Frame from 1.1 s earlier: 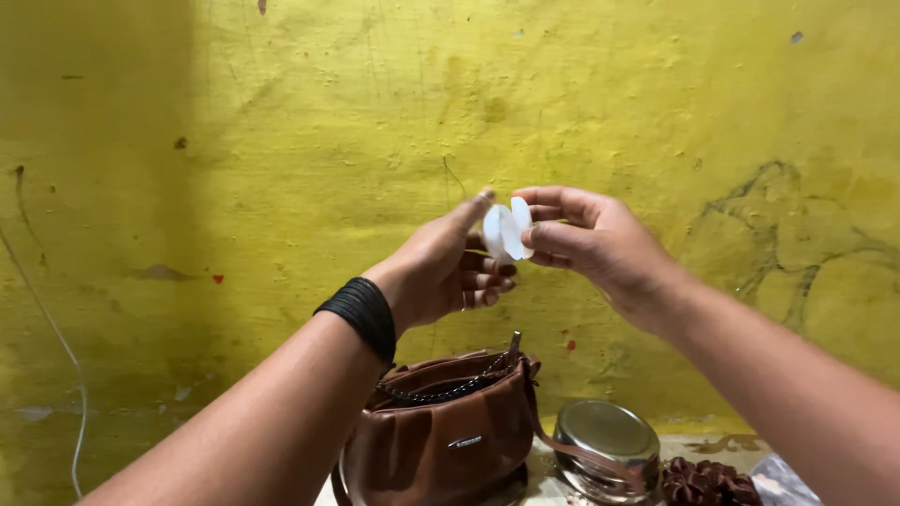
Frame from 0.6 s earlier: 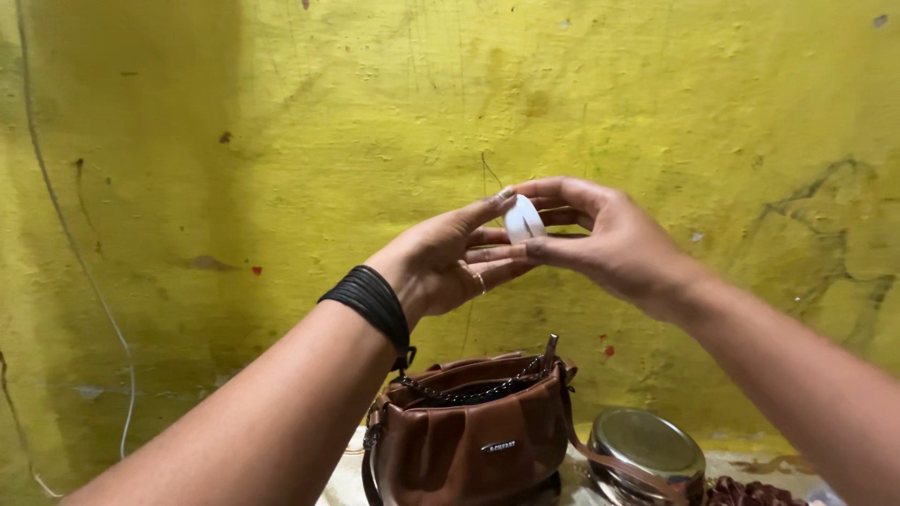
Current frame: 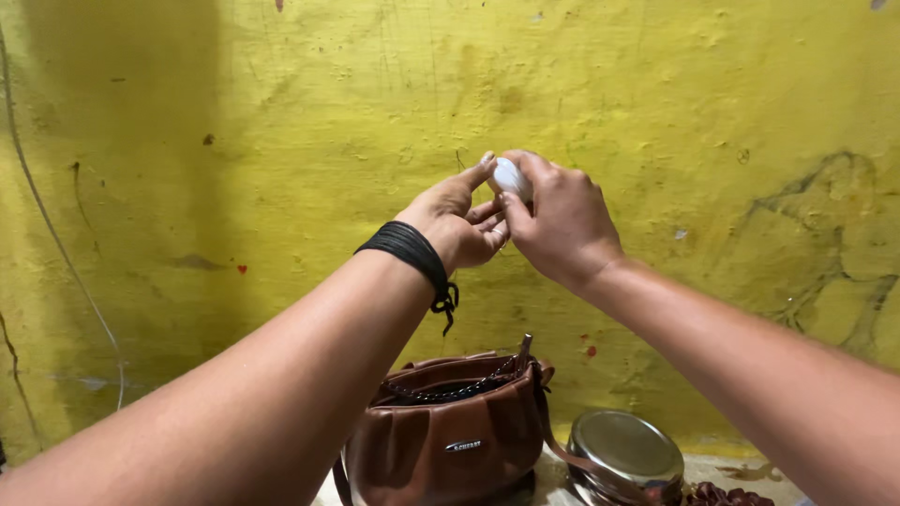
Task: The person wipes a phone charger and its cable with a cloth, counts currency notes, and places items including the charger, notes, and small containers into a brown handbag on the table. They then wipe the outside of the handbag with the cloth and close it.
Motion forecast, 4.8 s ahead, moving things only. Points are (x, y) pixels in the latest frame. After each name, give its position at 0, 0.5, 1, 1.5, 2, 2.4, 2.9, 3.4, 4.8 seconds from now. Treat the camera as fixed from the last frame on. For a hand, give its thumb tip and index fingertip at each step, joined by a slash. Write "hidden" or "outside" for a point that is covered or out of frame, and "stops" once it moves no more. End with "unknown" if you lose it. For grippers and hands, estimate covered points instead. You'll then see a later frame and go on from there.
small white round container: (510, 180) (540, 199) (556, 228) (562, 247) (557, 274) (515, 294) (489, 404) hidden hidden
brown leather handbag: (447, 433) (447, 433) (447, 433) (447, 433) (447, 433) (447, 433) (459, 461) (456, 441) (451, 454)
left hand: (490, 154)/(499, 188) (515, 175)/(519, 199) (531, 206)/(546, 220) (535, 224)/(546, 238) (527, 250)/(540, 260) (470, 277)/(478, 303) (437, 424)/(430, 422) (439, 416)/(441, 375) (496, 394)/(479, 387)
right hand: (507, 193)/(505, 157) (530, 209)/(531, 177) (555, 233)/(547, 209) (555, 255)/(547, 229) (547, 283)/(540, 251) (514, 299)/(503, 274) (492, 408)/(471, 394) (492, 403)/(473, 387) (566, 433)/(554, 414)

